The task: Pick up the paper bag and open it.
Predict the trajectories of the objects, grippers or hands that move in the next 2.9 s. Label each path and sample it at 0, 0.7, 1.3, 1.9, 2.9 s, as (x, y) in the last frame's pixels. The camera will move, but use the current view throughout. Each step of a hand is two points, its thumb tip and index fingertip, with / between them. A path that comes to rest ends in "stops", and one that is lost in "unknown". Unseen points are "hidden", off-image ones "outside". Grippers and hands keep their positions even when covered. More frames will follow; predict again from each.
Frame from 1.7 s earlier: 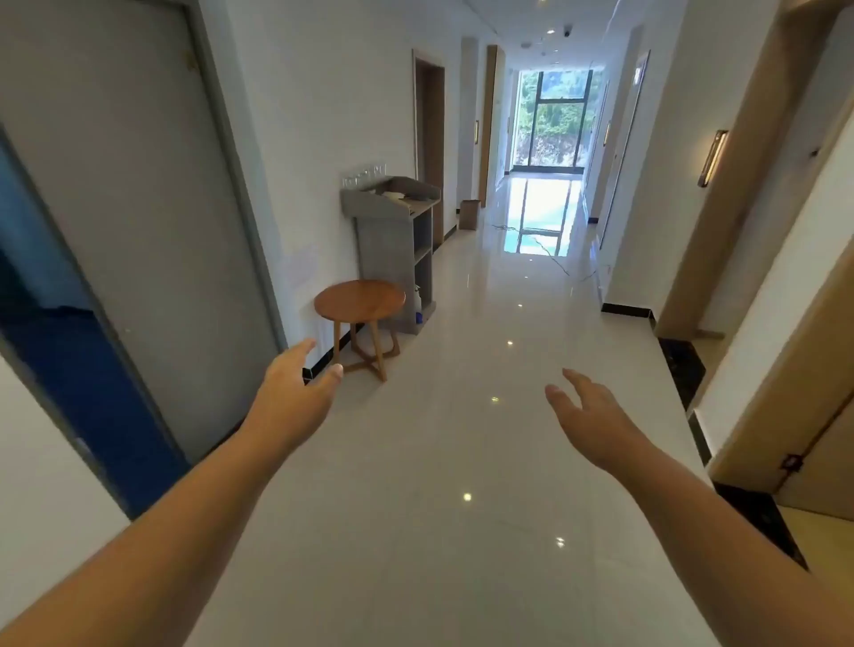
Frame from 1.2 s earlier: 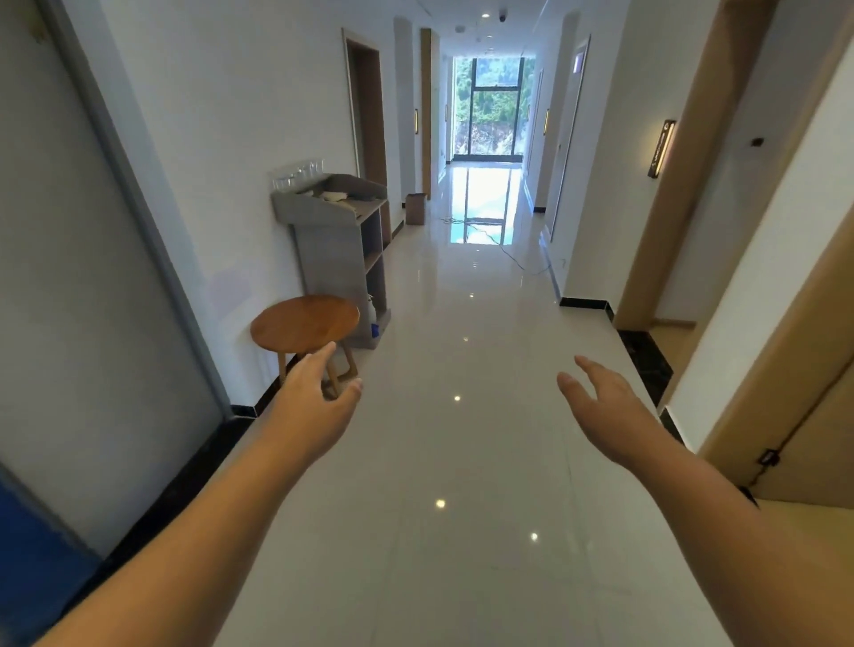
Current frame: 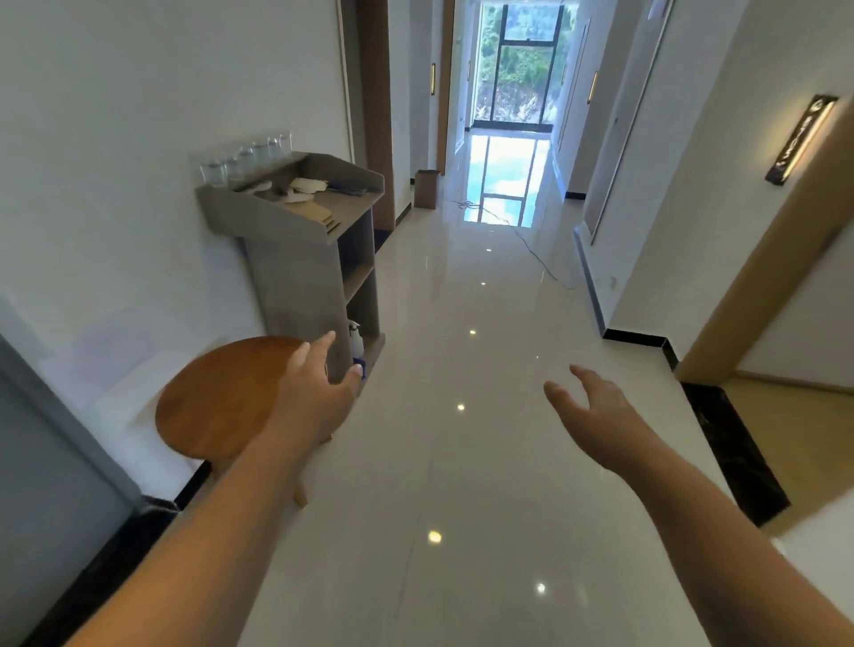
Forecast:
brown paper bag: (310, 212) (310, 212) (310, 212) (310, 212) (291, 209)
left hand: (361, 357)/(336, 327) (428, 244)/(409, 223) (388, 225)/(369, 215) (416, 185)/(404, 177) (323, 194)/(304, 190)
right hand: (549, 379)/(572, 362) (540, 241)/(550, 243) (477, 204)/(484, 203) (472, 179)/(480, 178) (341, 195)/(335, 199)

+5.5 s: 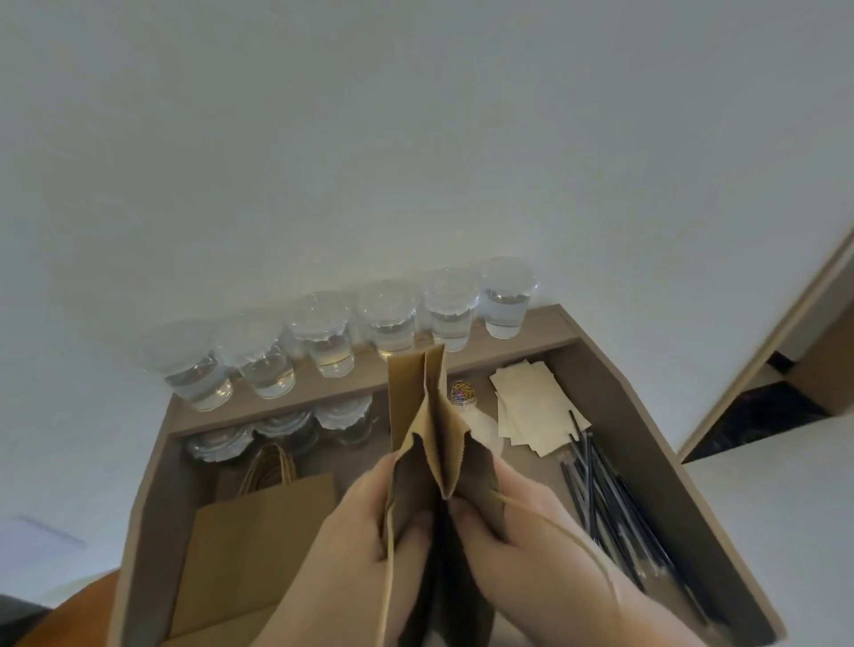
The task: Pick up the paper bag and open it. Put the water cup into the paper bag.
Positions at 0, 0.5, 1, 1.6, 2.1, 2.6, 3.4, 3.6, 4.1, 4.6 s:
brown paper bag: (434, 460) (405, 496) hidden hidden hidden hidden (467, 524) (476, 558) (444, 456) (459, 540)
lidded clear water cup: (346, 419) (346, 419) (346, 419) hidden hidden hidden (450, 345) (450, 465) (459, 501) (466, 533)

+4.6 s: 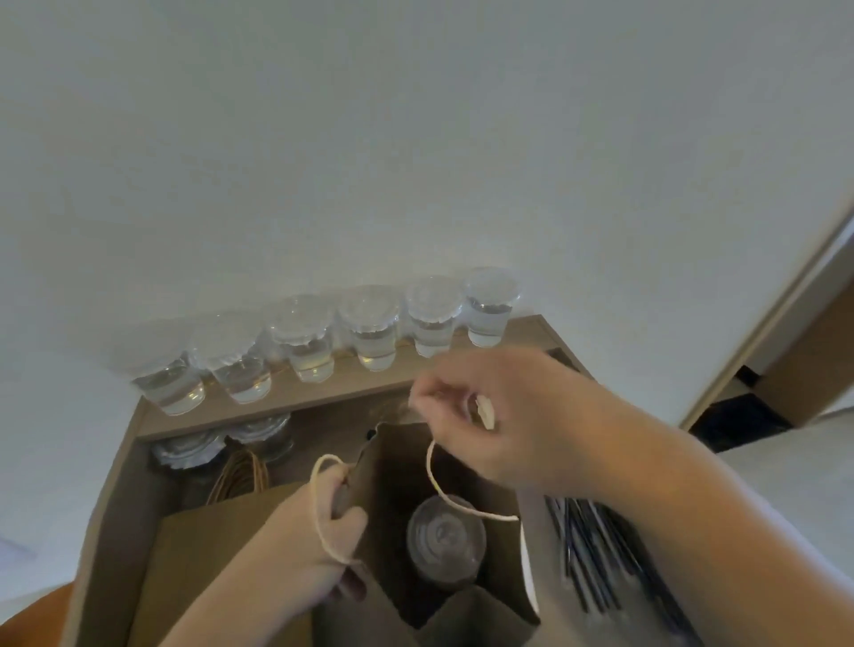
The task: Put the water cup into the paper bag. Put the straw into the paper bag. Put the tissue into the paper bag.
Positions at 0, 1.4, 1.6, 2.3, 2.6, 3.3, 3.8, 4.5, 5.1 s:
brown paper bag: (438, 554) (443, 604) (432, 611) (432, 573) (429, 551) (447, 540) (435, 558) (432, 568) (431, 565)
wrapped black straw: hidden (451, 430) (442, 469) hidden hidden hidden hidden hidden hidden
white tissue: (520, 407) (520, 407) (520, 407) (520, 407) (520, 407) (520, 407) (520, 407) (507, 412) (501, 413)
left hand: (363, 512)/(371, 495) (385, 513)/(389, 471) (373, 519)/(381, 475) (374, 486)/(372, 445) (361, 554)/(336, 457) (380, 560)/(386, 546) (345, 548)/(371, 559) (372, 620)/(354, 501) unknown
right hand: (416, 408)/(416, 419) (424, 465)/(412, 462) (413, 476)/(401, 468) (515, 544)/(511, 546) (508, 479)/(504, 494) (470, 425)/(464, 443) (492, 437)/(479, 448) (512, 410)/(527, 405) (515, 423)/(520, 403)

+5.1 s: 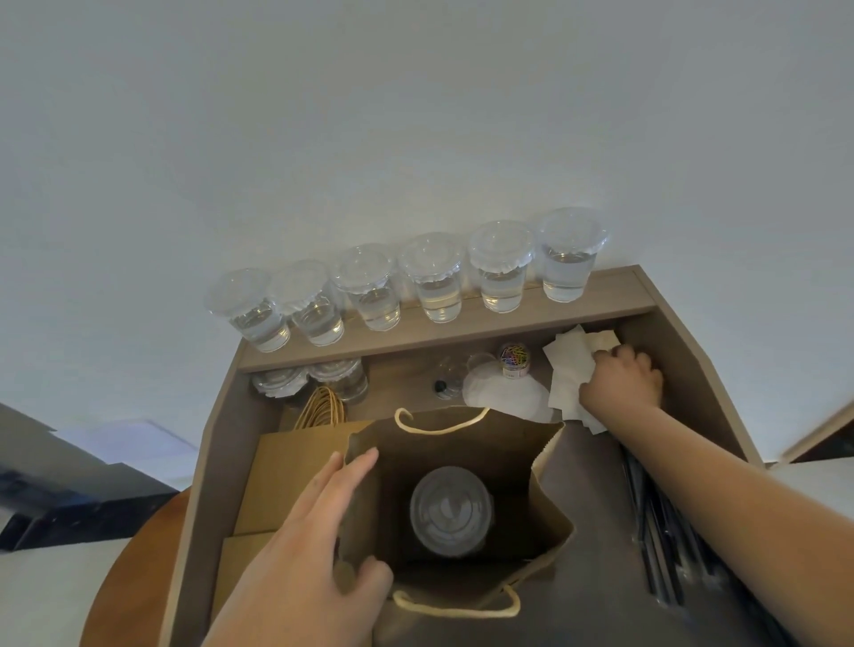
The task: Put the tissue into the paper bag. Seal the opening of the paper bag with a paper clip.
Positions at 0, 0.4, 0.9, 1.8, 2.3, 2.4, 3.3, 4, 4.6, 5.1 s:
brown paper bag: (454, 517) (453, 514) (456, 532) (474, 506) (461, 513) (454, 509) (458, 510) (460, 510) (453, 504) (463, 510)
white tissue: (578, 374) (570, 368) (420, 523) (444, 500) (444, 500) (444, 500) hidden hidden hidden hidden
right hand: (591, 385)/(601, 364) (584, 362)/(586, 362) (433, 480)/(415, 484) (595, 570)/(561, 519) (526, 554)/(514, 511) (526, 541)/(507, 506) (513, 472)/(492, 434) (526, 423)/(491, 446) (516, 348)/(518, 357) (516, 346)/(521, 349)

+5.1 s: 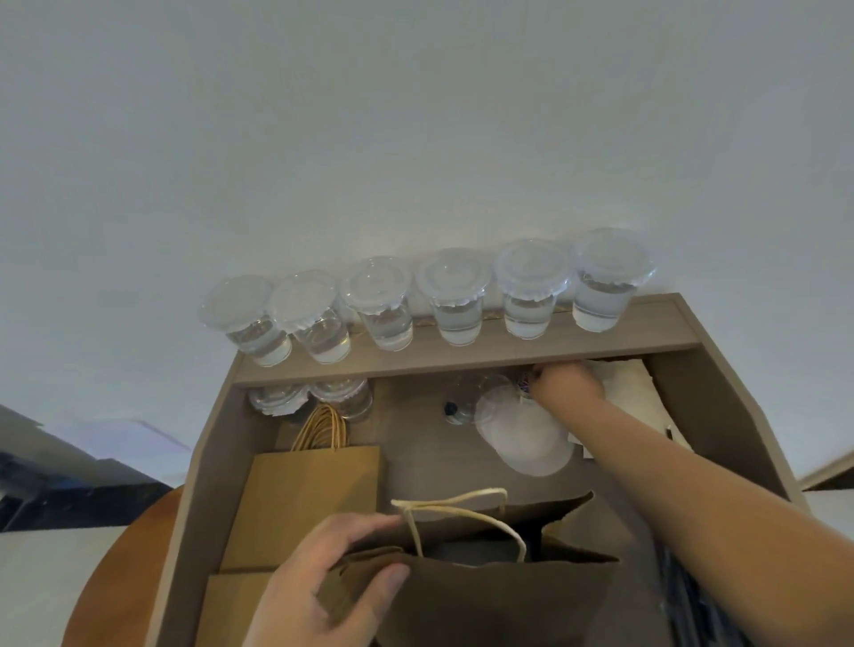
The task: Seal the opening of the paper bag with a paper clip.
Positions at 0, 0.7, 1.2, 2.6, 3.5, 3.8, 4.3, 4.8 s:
brown paper bag: (480, 580) (480, 603) (480, 603) (486, 607) (474, 600) (476, 603) (475, 608) (479, 602)
yellow paper clip: hidden (527, 479) (503, 493) hidden hidden hidden hidden hidden
left hand: (411, 580)/(405, 514) (377, 490)/(406, 461) (506, 520)/(497, 518) outside/(467, 499) (474, 571)/(475, 551) (471, 577)/(474, 554) (464, 572)/(473, 551) (404, 587)/(411, 529)
right hand: (536, 372)/(541, 374) (522, 460)/(526, 474) (505, 482)/(502, 496) (486, 480)/(483, 478) (466, 548)/(463, 554) (461, 544)/(455, 544) (477, 551)/(474, 549) (558, 556)/(517, 521)

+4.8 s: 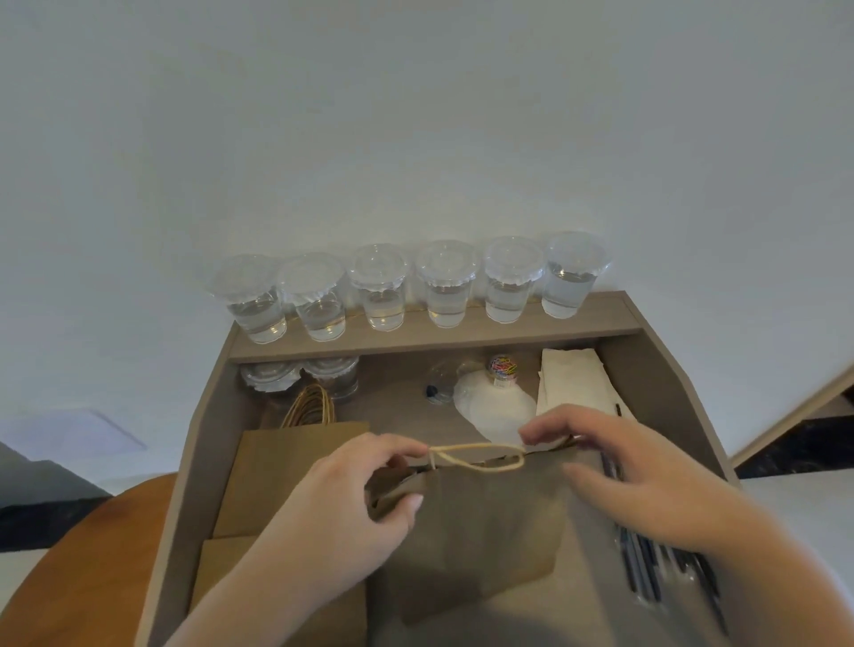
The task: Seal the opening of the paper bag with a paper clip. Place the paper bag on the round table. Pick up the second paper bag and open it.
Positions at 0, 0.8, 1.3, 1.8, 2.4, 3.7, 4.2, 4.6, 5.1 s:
brown paper bag: (474, 534) (485, 645) outside outside outside (66, 515) (82, 502) stops
left hand: (426, 497)/(432, 450) (358, 612)/(379, 560) unknown
right hand: (552, 458)/(520, 435) outside/(589, 612) outside unknown

